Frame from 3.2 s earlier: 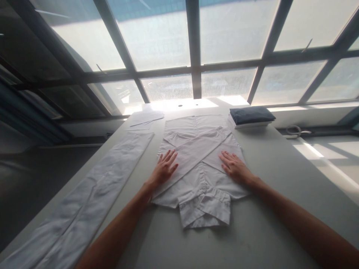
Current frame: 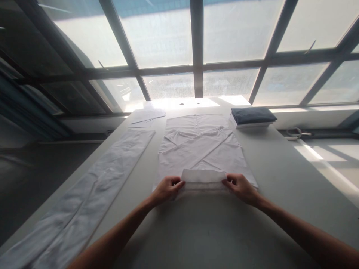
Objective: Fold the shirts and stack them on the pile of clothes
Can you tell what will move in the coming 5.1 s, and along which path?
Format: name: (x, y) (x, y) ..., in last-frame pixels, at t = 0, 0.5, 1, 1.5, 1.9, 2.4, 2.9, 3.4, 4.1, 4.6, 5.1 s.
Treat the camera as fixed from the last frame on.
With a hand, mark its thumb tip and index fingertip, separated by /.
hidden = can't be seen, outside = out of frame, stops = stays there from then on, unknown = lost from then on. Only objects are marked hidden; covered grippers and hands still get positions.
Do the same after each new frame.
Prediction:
white collared shirt: (201, 155) (201, 154) (201, 154) (200, 154) (200, 154) (201, 155) (202, 155) (203, 158) (208, 161) (216, 167) (212, 166)
left hand: (186, 182)/(181, 190) (185, 183)/(182, 184) (202, 185)/(208, 173) unknown
right hand: (221, 180)/(228, 188) (221, 178)/(220, 174) (208, 183)/(199, 172) (210, 190)/(211, 173) (217, 190)/(218, 174) (214, 195)/(203, 181) (210, 200)/(206, 186) (231, 175)/(227, 178) (220, 193)/(215, 174) (254, 175)/(250, 165) (242, 169)/(247, 157)

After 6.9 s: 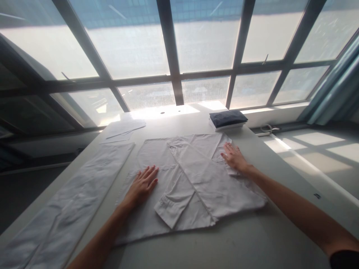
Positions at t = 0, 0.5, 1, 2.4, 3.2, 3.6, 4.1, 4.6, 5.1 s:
white collared shirt: (190, 179) (190, 179) (190, 179) (187, 178) (188, 177) (188, 177) (186, 169) (190, 164) (188, 165)
left hand: (156, 180)/(158, 169) (156, 180)/(158, 169) (156, 180)/(158, 169) (115, 249)/(125, 227) (111, 235)/(131, 220) (113, 225)/(120, 216) (115, 198)/(117, 200) (130, 186)/(126, 196) (136, 181)/(134, 177)
right hand: (223, 154)/(223, 144) (224, 147)/(227, 141) (235, 150)/(234, 142) (258, 209)/(247, 202) (258, 198)/(250, 194) (257, 193)/(252, 189) (247, 167)/(248, 167) (234, 158)/(237, 158) (234, 157)/(234, 152)

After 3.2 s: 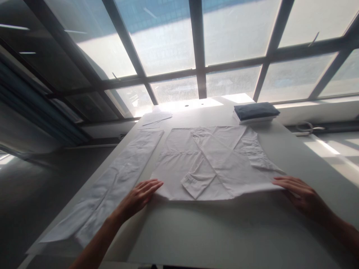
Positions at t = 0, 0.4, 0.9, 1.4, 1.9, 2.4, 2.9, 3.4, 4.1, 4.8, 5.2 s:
white collared shirt: (209, 161) (209, 160) (208, 153) (211, 151) (210, 151) (208, 150) (208, 151) (212, 152) (212, 151) (211, 162) (210, 164)
left hand: (150, 192)/(163, 184) (151, 185)/(155, 181) (153, 166)/(153, 169) (161, 161)/(158, 168) (166, 158)/(164, 155) (214, 161)/(217, 151) (214, 161)/(216, 151) (174, 162)/(173, 154) (188, 164)/(190, 154) (184, 173)/(186, 160) (169, 140)/(168, 135)
right hand: (282, 190)/(273, 185) (281, 185)/(275, 180) (273, 157)/(273, 159) (258, 150)/(261, 150) (257, 148)/(259, 144) (215, 159)/(214, 148) (247, 150)/(246, 141) (248, 151)/(249, 142) (231, 159)/(225, 150) (237, 163)/(231, 152) (241, 132)/(240, 128)

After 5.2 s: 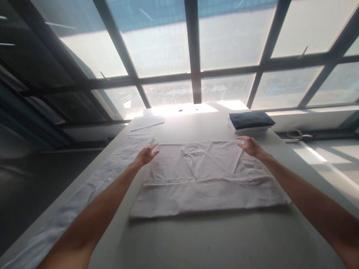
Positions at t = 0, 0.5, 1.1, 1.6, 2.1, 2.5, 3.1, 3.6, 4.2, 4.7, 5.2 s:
left hand: (160, 150)/(159, 144) (165, 145)/(166, 143) (160, 140)/(162, 139) (149, 160)/(152, 160) (149, 181)/(155, 181) (155, 177)/(161, 174) (198, 164)/(197, 155) (197, 163)/(196, 153) (159, 166)/(156, 159) (172, 171)/(174, 160) (190, 184)/(192, 171)
right hand: (237, 143)/(235, 138) (230, 142)/(227, 140) (233, 140)/(232, 141) (245, 151)/(242, 153) (249, 165)/(245, 168) (248, 163)/(240, 161) (203, 161)/(206, 151) (237, 156)/(243, 149) (238, 156)/(243, 150) (235, 157)/(235, 149) (213, 173)/(212, 162)

